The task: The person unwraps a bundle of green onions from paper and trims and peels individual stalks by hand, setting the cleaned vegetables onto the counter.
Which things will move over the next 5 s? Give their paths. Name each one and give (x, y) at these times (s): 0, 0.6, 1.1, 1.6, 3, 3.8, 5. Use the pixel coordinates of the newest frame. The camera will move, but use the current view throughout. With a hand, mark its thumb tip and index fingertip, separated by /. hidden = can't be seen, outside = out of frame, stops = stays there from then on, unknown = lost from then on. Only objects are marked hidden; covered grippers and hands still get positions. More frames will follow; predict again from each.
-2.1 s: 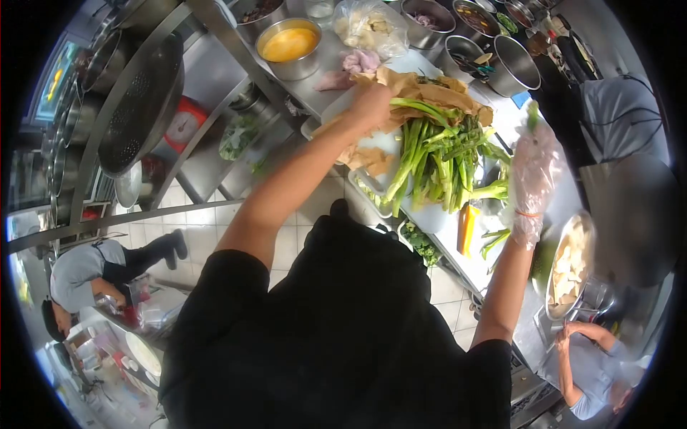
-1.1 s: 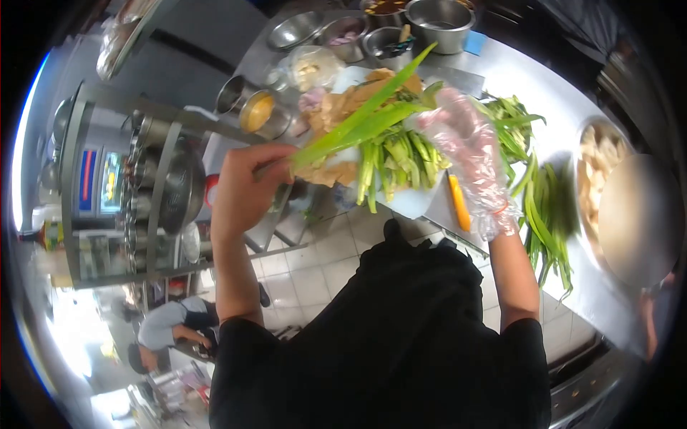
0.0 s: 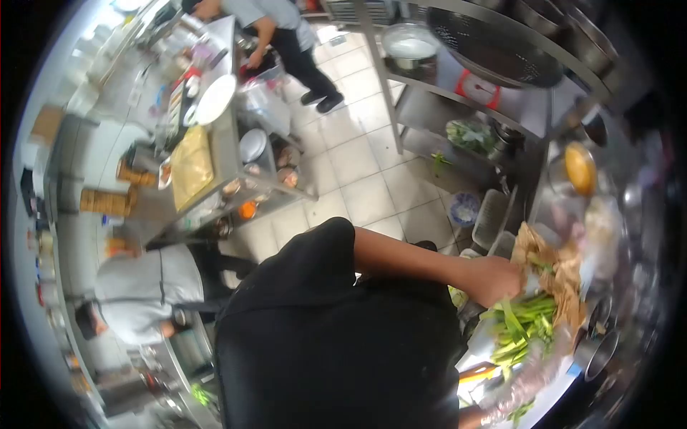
long green onion stalk: hidden (540, 327) (543, 316) (573, 339) (597, 351) (570, 390) (564, 375)
left hand: (494, 301)/(500, 298) (503, 327)/(520, 329) (513, 306)/(528, 298) (553, 305)/(566, 308) (614, 336)/(615, 337) (571, 391)/(573, 389) (572, 378)/(572, 375)
right hand: (536, 345)/(552, 336) outside (491, 386)/(505, 386) (567, 349)/(590, 339) (549, 407)/(560, 408) (566, 407)/(568, 400) (554, 403)/(561, 390)

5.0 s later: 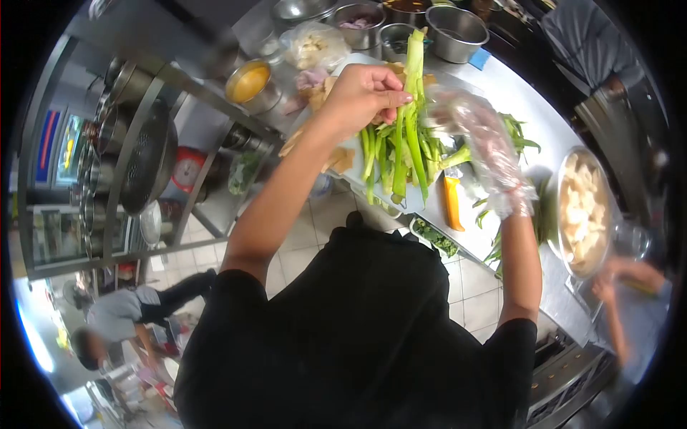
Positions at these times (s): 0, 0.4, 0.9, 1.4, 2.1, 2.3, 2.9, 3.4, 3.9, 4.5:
long green onion stalk: (410, 109) (406, 126) (403, 103) (399, 93) (347, 104) (314, 49) (408, 174) (539, 227) hidden hidden
crumpled brown wrapping paper: (322, 99) (322, 99) (322, 99) (322, 99) (322, 99) (322, 99) (322, 99) (322, 99) (322, 99) (337, 93)
left hand: (408, 98)/(406, 99) (417, 117)/(413, 114) (397, 75)/(396, 76) (387, 63)/(393, 51) (329, 102)/(324, 85) (208, 77)/(214, 66) (396, 165)/(400, 154) (432, 198)/(439, 176) (335, 175)/(339, 168) (355, 132)/(368, 104)
right hand: (454, 115)/(443, 103) (466, 111)/(462, 91) (472, 127)/(479, 111) (426, 170)/(421, 163) (412, 121)/(409, 131) (447, 134)/(439, 128) (466, 203)/(490, 181) (535, 245)/(557, 239) (372, 177)/(382, 181) (463, 174)/(467, 175)

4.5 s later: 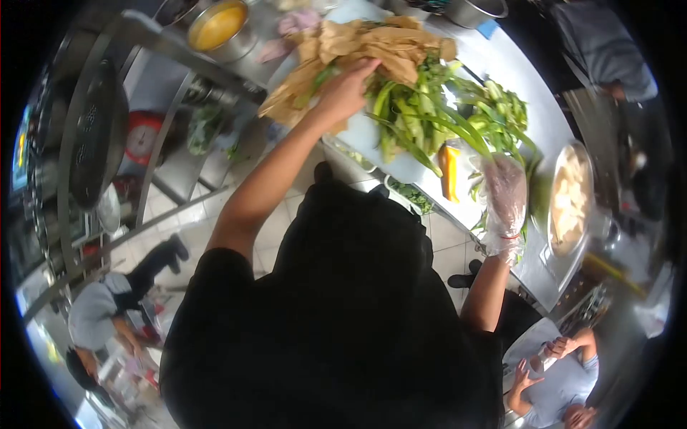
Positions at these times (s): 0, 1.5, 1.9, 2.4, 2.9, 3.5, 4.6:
thick green onion stalk: (381, 99) (508, 75) (476, 67) (558, 132) (442, 97) (528, 212) hidden
crumpled brown wrapping paper: (365, 48) (385, 54) stops
left hand: (356, 90)/(378, 59) (505, 27)/(493, 30) (478, 16)/(467, 8) (557, 152)/(571, 95) (461, 78)/(463, 74) (452, 166)/(454, 145) (305, 96)/(306, 84)
right hand: (487, 163)/(488, 161) (514, 154)/(514, 134) (500, 144)/(484, 137) (486, 144)/(474, 144) (530, 166)/(541, 144) (532, 259)/(541, 258) (442, 111)/(453, 98)

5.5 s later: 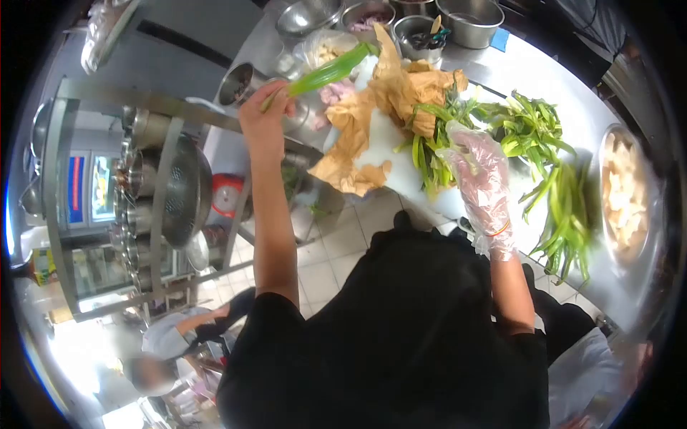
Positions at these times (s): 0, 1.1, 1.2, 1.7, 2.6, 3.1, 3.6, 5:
short green onion stalk: (324, 74) (322, 101) (330, 103) (276, 171) hidden hidden hidden hidden
bundle of green onions: (438, 142) (438, 142) (438, 142) (438, 142) (438, 142) (438, 142) (438, 142) (452, 141)
left hand: (286, 92)/(291, 86) (252, 145)/(258, 129) (262, 155)/(268, 138) (235, 203)/(233, 195) (455, 164)/(465, 141) (394, 194)/(397, 183) (373, 183)/(376, 168) (341, 180)/(345, 165)
right hand: (461, 157)/(459, 136) (384, 79)/(380, 68) (382, 78)/(380, 69) (394, 87)/(392, 67) (559, 218)/(562, 206) (459, 177)/(462, 170) (433, 149)/(444, 148) (430, 178)/(445, 186)

